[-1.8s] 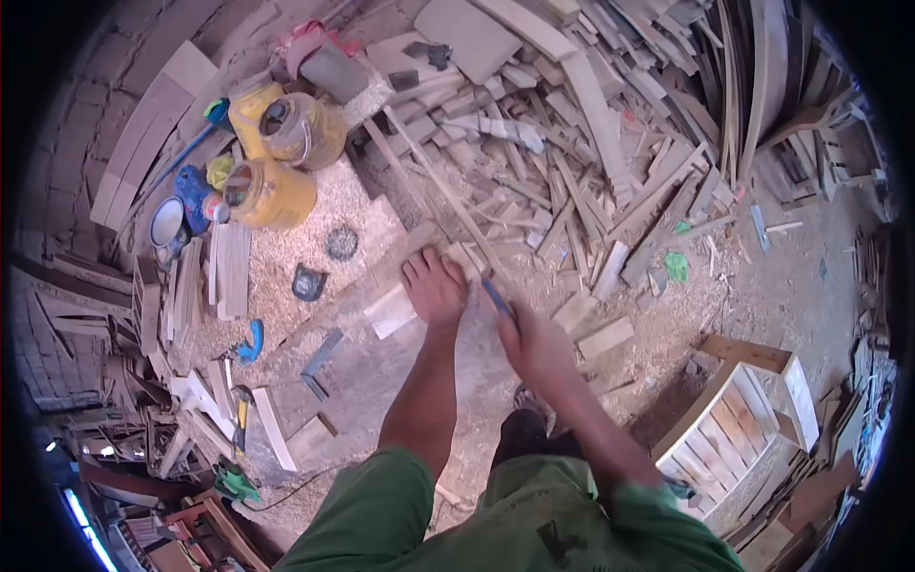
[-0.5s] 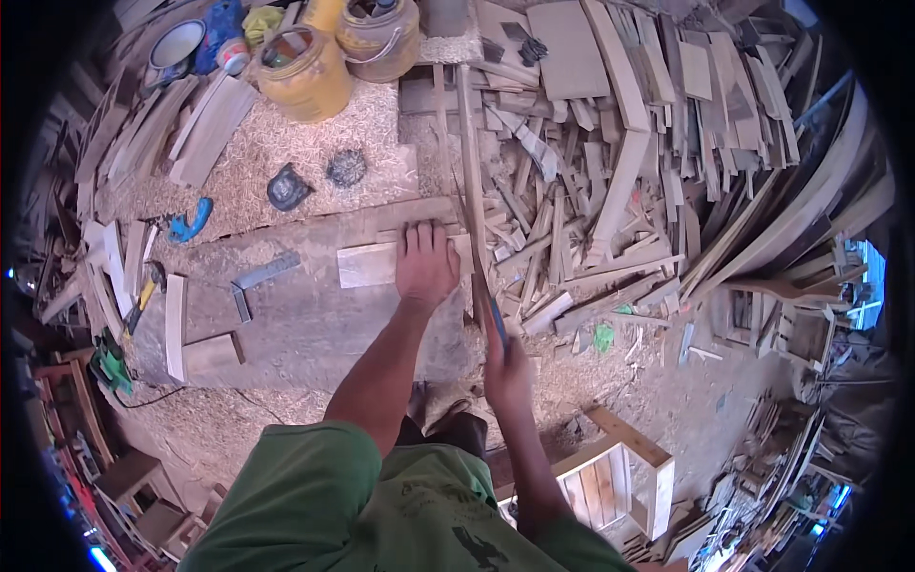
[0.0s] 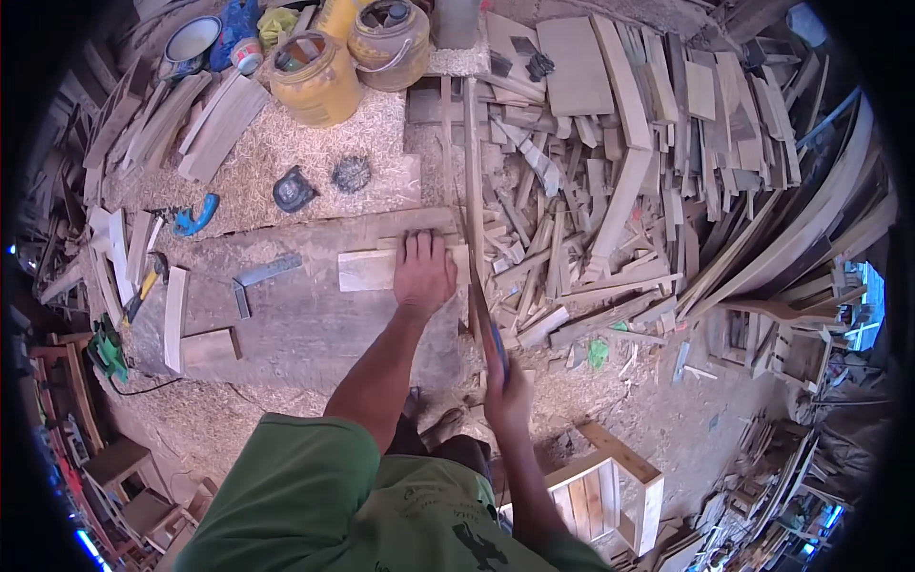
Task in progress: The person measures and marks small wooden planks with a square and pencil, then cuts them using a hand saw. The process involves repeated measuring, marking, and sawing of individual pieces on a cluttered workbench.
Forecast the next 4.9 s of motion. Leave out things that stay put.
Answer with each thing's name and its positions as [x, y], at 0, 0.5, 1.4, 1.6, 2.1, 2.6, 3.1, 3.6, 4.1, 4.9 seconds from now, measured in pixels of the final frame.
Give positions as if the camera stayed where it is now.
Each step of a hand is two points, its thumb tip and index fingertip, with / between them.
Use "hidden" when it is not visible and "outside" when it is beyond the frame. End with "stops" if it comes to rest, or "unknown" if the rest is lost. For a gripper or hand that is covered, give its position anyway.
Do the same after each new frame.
hand saw with orange and blue handle: [482, 303] [478, 296] [490, 387] [473, 273] [472, 261] [474, 269] [472, 270] [471, 268] [471, 281] [492, 351]
pale wide wooden plank: [392, 269] [387, 268] [387, 268] [386, 268] [382, 265] [385, 266] [383, 267] [394, 267] [398, 270] [377, 296]
left hand: [448, 256]/[437, 235] [445, 255]/[434, 230] [437, 252]/[426, 232] [440, 252]/[431, 237] [438, 251]/[428, 235] [440, 252]/[430, 233] [443, 251]/[432, 235] [447, 254]/[437, 230] [452, 256]/[439, 233] [445, 308]/[438, 265]
right hand: [490, 360]/[493, 370] [488, 349]/[489, 359] [478, 440]/[486, 431] [468, 309]/[475, 312] [467, 302]/[474, 311] [465, 310]/[475, 312] [464, 312]/[471, 320] [479, 317]/[481, 327] [477, 320]/[481, 331] [517, 403]/[532, 382]

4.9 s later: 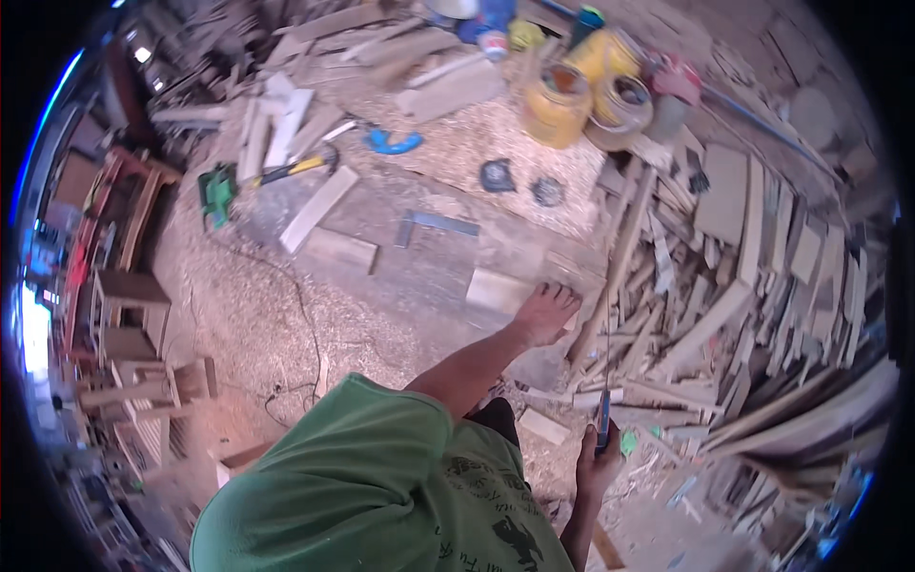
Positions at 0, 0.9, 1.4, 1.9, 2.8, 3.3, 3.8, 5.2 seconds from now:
hand saw with orange and blue handle: [606, 375] [533, 268] [542, 289] stops
pale wide wooden plank: [512, 296] [462, 286] [467, 300] [488, 295] hidden hidden hidden [467, 302]
short wooden plank: [342, 250] [342, 250] [353, 256] [435, 280] [434, 285] [432, 284] [432, 285] [430, 277]
left hand: [566, 333]/[579, 298] [410, 270]/[407, 272] [345, 271]/[351, 231] [410, 303]/[417, 267] [407, 262]/[403, 262] [407, 263]/[404, 261] [417, 276]/[401, 264] [415, 274]/[402, 241]
right hand: [591, 428]/[607, 419] [532, 356]/[554, 330] [451, 373]/[468, 362] [457, 318]/[481, 296] [454, 321]/[473, 281] [452, 316]/[472, 280] [453, 318]/[470, 281] outside

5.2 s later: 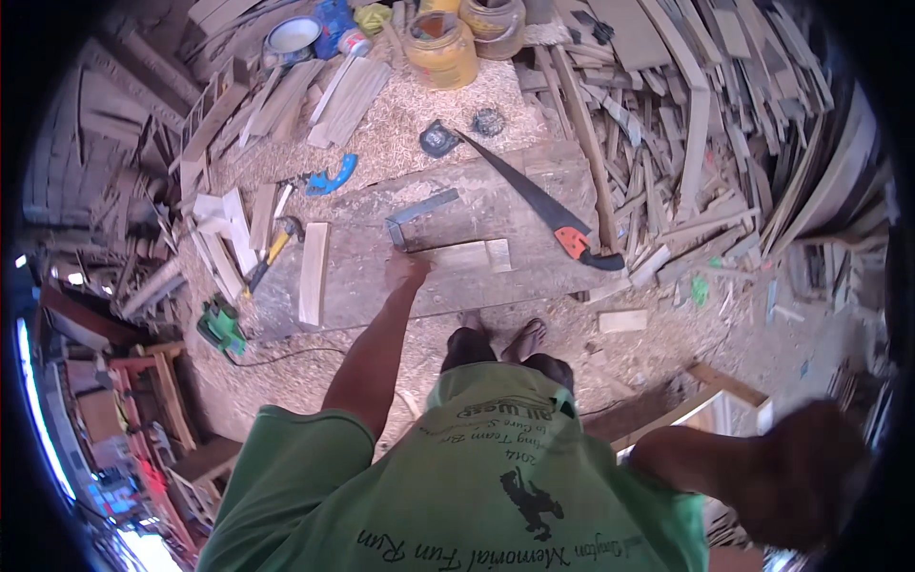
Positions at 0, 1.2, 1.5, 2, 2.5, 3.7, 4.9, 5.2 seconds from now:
pale wide wooden plank: [492, 257] [492, 257] [492, 257] [492, 257] [492, 257] [492, 257] [464, 263] [473, 260]
short wooden plank: [449, 259] [460, 257] [462, 257] [346, 230] stops
metal try square: [416, 210] [416, 210] [416, 210] [423, 208] [478, 262] [488, 266] [392, 202] [392, 202]
yellow pencil: hidden [503, 264] [517, 309] [529, 369] [552, 375] [513, 275] hidden hidden
left hand: [435, 265]/[405, 247] [441, 267]/[410, 243] [456, 276]/[450, 238] [409, 238]/[387, 229] [463, 248]/[466, 227] [476, 247]/[476, 227] [469, 260]/[463, 238] [479, 265]/[463, 238]
right hand: [821, 452]/[833, 400] [511, 276]/[510, 276] [524, 321]/[524, 306] [530, 385]/[535, 368] [553, 389]/[557, 375] [520, 296]/[520, 279] [692, 566]/[672, 531] unknown

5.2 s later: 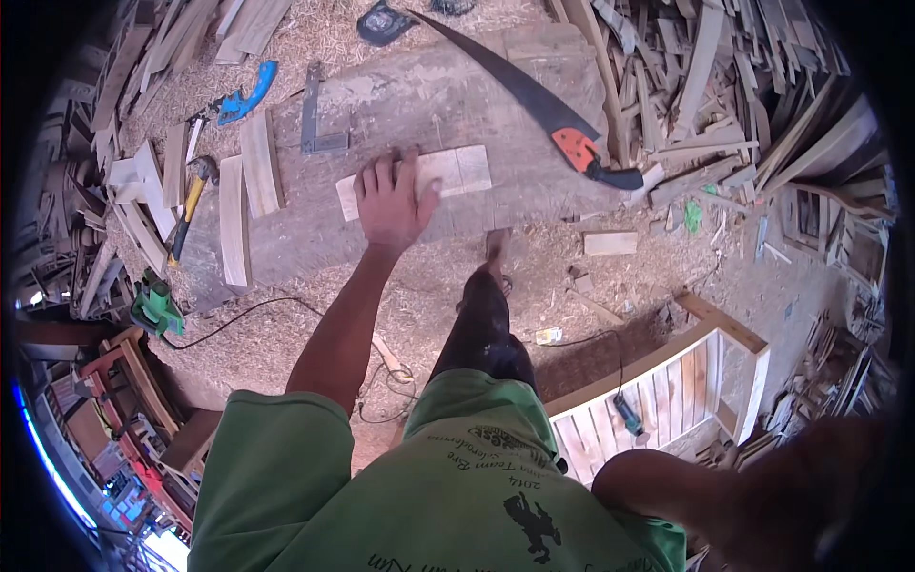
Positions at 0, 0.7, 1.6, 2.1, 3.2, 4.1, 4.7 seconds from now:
hand saw with orange and blue handle: [538, 100] [616, 112] [650, 128] [661, 149] [644, 123] [665, 139] [647, 127]
pale wide wooden plank: [420, 179] [496, 149] [525, 88] [524, 90] [527, 87] [529, 95] [532, 97]
left hand: [429, 185]/[405, 151] [524, 155]/[490, 101] [573, 58]/[541, 43] [573, 59]/[542, 44] [575, 57]/[544, 41] [565, 60]/[545, 52] [568, 56]/[551, 50]

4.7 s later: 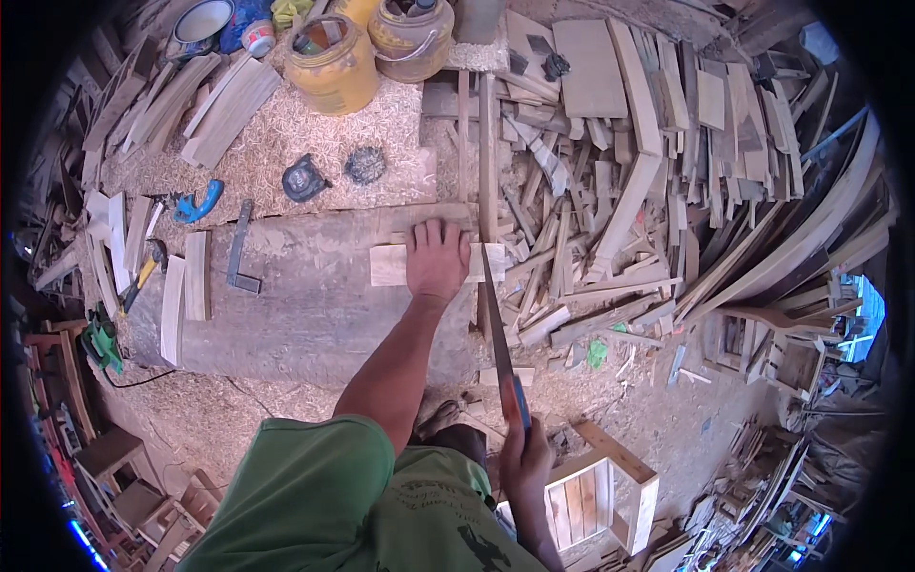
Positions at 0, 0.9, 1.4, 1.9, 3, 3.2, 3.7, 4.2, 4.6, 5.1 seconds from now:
hand saw with orange and blue handle: [499, 336] [501, 339] [500, 346] [498, 341] [496, 372] [490, 269] [488, 241] [488, 245] [492, 309] [492, 315]
right hand: [514, 402]/[515, 399] [512, 403]/[511, 401] [508, 411]/[511, 408] [506, 409]/[507, 405] [502, 436]/[507, 422] [494, 333]/[497, 334] [490, 306]/[492, 311] [489, 315]/[493, 315] [494, 382]/[496, 378] [489, 388]/[496, 381]

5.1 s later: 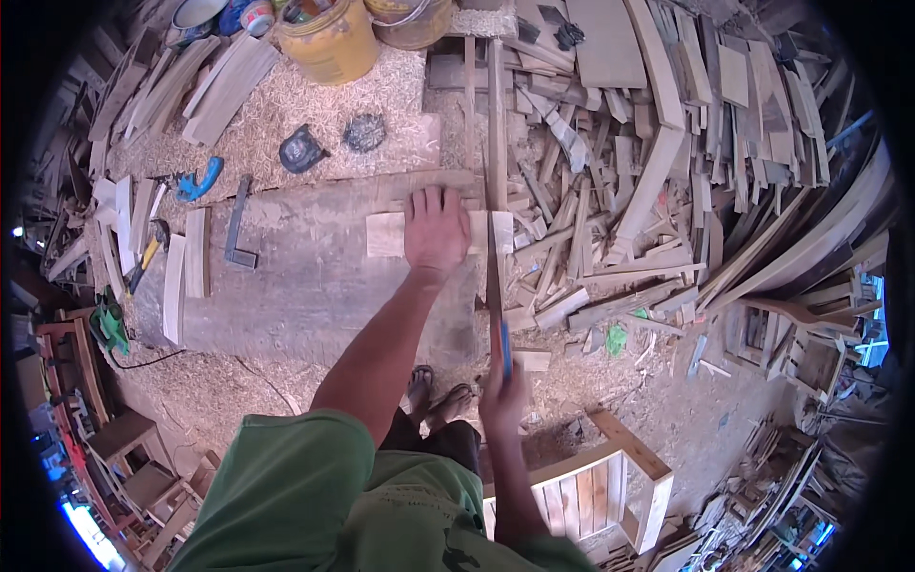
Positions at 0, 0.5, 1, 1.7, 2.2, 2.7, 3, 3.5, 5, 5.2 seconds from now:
hand saw with orange and blue handle: [495, 289] [493, 295] [493, 294] [486, 263] [489, 276] [485, 249] [495, 294] [494, 316] [501, 332] [492, 234]
right hand: [492, 369]/[501, 362] [492, 375]/[500, 366] [493, 374]/[499, 365] [490, 332]/[494, 331] [489, 355]/[497, 352] [492, 325]/[498, 328] [505, 376]/[510, 380] [487, 391]/[500, 385] [507, 400]/[509, 409] [494, 296]/[498, 313]

